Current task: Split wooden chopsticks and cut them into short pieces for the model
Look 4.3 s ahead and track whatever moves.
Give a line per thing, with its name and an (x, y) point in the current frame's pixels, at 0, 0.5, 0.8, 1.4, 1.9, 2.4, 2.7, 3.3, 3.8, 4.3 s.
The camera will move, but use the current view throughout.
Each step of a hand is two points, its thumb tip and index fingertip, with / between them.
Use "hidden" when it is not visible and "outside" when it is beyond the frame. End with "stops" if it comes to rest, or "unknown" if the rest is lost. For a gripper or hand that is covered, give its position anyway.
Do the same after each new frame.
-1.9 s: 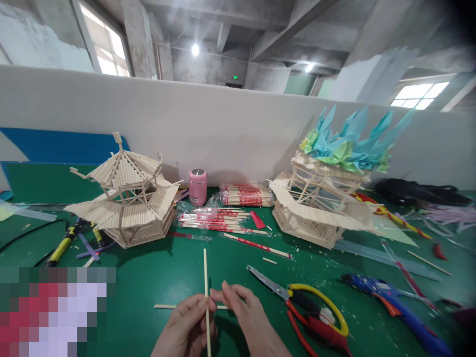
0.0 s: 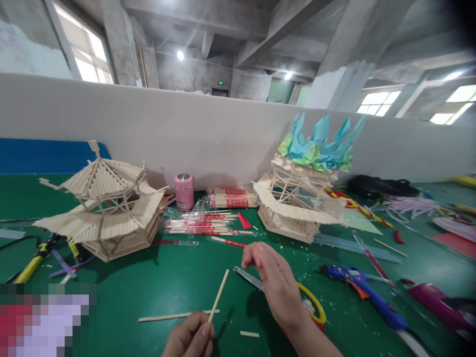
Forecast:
wooden chopstick: hidden hidden hidden (198, 313) (194, 303) (197, 295) (189, 298) (186, 300) (193, 301) (190, 300)
right hand: (257, 244)/(252, 267) (304, 237)/(308, 229) (302, 244)/(304, 230) (215, 320)/(206, 311) (221, 307)/(213, 308) (223, 305)/(216, 302) (218, 310)/(208, 302) (215, 315)/(202, 316) (217, 314)/(211, 338) (215, 311)/(206, 328)

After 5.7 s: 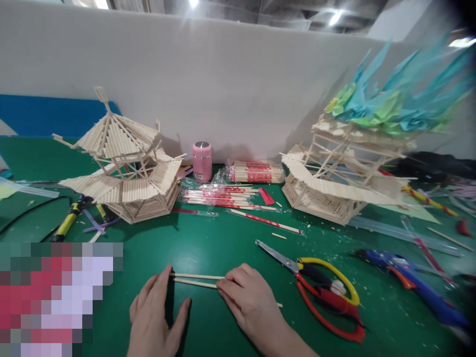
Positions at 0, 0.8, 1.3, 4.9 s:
wooden chopstick: (206, 285) (212, 279) (212, 280) (213, 275)
left hand: (180, 296)/(172, 267) (178, 294)/(181, 276) (179, 303)/(178, 280) (202, 286)/(210, 278)
right hand: (222, 287)/(218, 290) (246, 283)/(237, 266) (248, 280)/(240, 273) unknown

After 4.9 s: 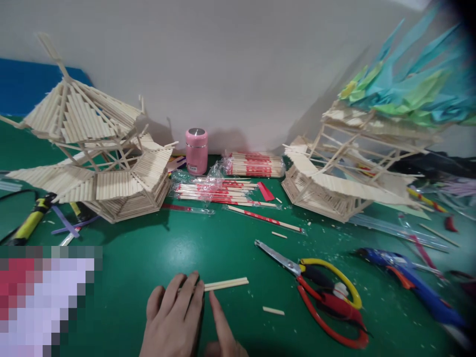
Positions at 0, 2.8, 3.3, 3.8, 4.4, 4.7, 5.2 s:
wooden chopstick: (209, 285) (185, 315) stops
wooden chopstick: (209, 289) (211, 283) (220, 281) (251, 286) (254, 287) (244, 279) (244, 279)
left hand: (196, 298)/(204, 285) (200, 287)/(206, 292) (226, 267)/(227, 277) (259, 277)/(255, 279) (262, 283)/(263, 282) (255, 274)/(254, 272) (257, 276)/(255, 273)

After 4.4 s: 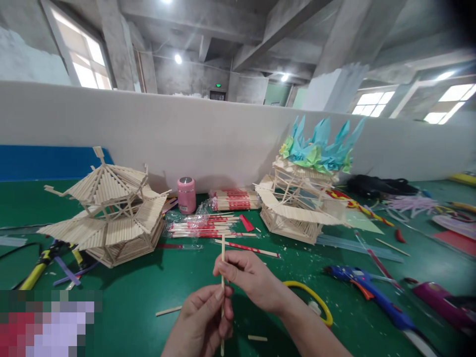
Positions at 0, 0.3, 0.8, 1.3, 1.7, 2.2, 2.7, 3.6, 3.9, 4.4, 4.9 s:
wooden chopstick: (223, 294) (219, 292) (219, 291) (225, 295) (225, 296) (219, 292) (222, 296) (229, 303) (228, 303) (218, 294) (214, 295)
clear plastic ruler: hidden hidden hidden hidden hidden hidden hidden hidden hidden (144, 319) (138, 331)
left hand: (228, 290)/(233, 294) (224, 285)/(228, 288) (225, 285)/(228, 288) (229, 290)/(233, 292) (230, 292)/(234, 294) (226, 287)/(230, 289) (228, 289)/(232, 293) (233, 299)/(237, 297) (232, 297)/(233, 295) (225, 289)/(223, 287) (219, 294)/(217, 290)
right hand: (217, 263)/(217, 279) (225, 252)/(218, 257) (225, 271)/(226, 225) (225, 259)/(214, 231) (224, 259)/(213, 234) (223, 259)/(214, 233) (223, 259)/(214, 228) (224, 263)/(217, 235) (224, 261)/(218, 233) (225, 247)/(220, 240) (149, 316)/(145, 299)

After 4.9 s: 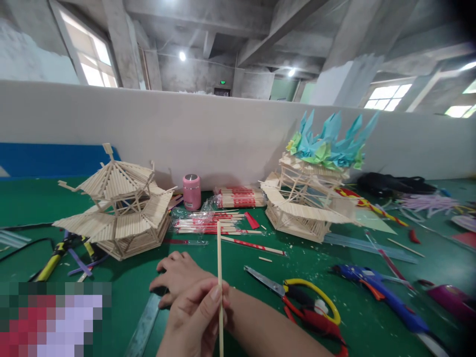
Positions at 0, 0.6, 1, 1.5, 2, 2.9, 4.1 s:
wooden chopstick: (220, 288) (213, 285) (201, 280) (202, 280) (201, 279) (190, 275) (203, 272)
clear plastic ruler: (147, 319) (213, 246) (257, 262) (250, 268) (252, 275) (241, 263) (260, 251)
left hand: (226, 287)/(223, 283) (219, 278)/(217, 275) (205, 274)/(203, 267) (202, 273)/(204, 268) (200, 272)/(205, 265) (189, 268)/(194, 260) (210, 267)/(207, 265)
right hand: (156, 307)/(152, 291) (224, 251)/(220, 245) (267, 268)/(259, 258) (270, 282)/(257, 277) (264, 287)/(257, 268) (262, 271)/(246, 256) (275, 244)/(263, 249)

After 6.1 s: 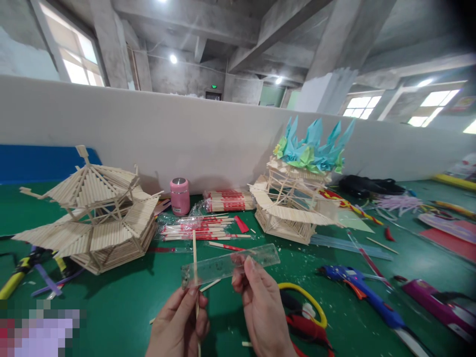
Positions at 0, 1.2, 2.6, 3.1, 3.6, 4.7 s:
wooden chopstick: (196, 292) (192, 290) (214, 289) (218, 295) (208, 298) (185, 322)
clear plastic ruler: (231, 265) (237, 262) (237, 252) (237, 252) (234, 265) (229, 303)
left hand: (203, 287)/(201, 285) (197, 281)/(196, 281) (218, 293)/(217, 306) (221, 296)/(220, 309) (213, 300)/(203, 323) (185, 326)/(170, 353)
right hand: (246, 259)/(233, 258) (251, 257)/(239, 257) (242, 233)/(234, 237) (243, 234)/(234, 237) (247, 245)/(237, 248) (247, 288)/(239, 315)

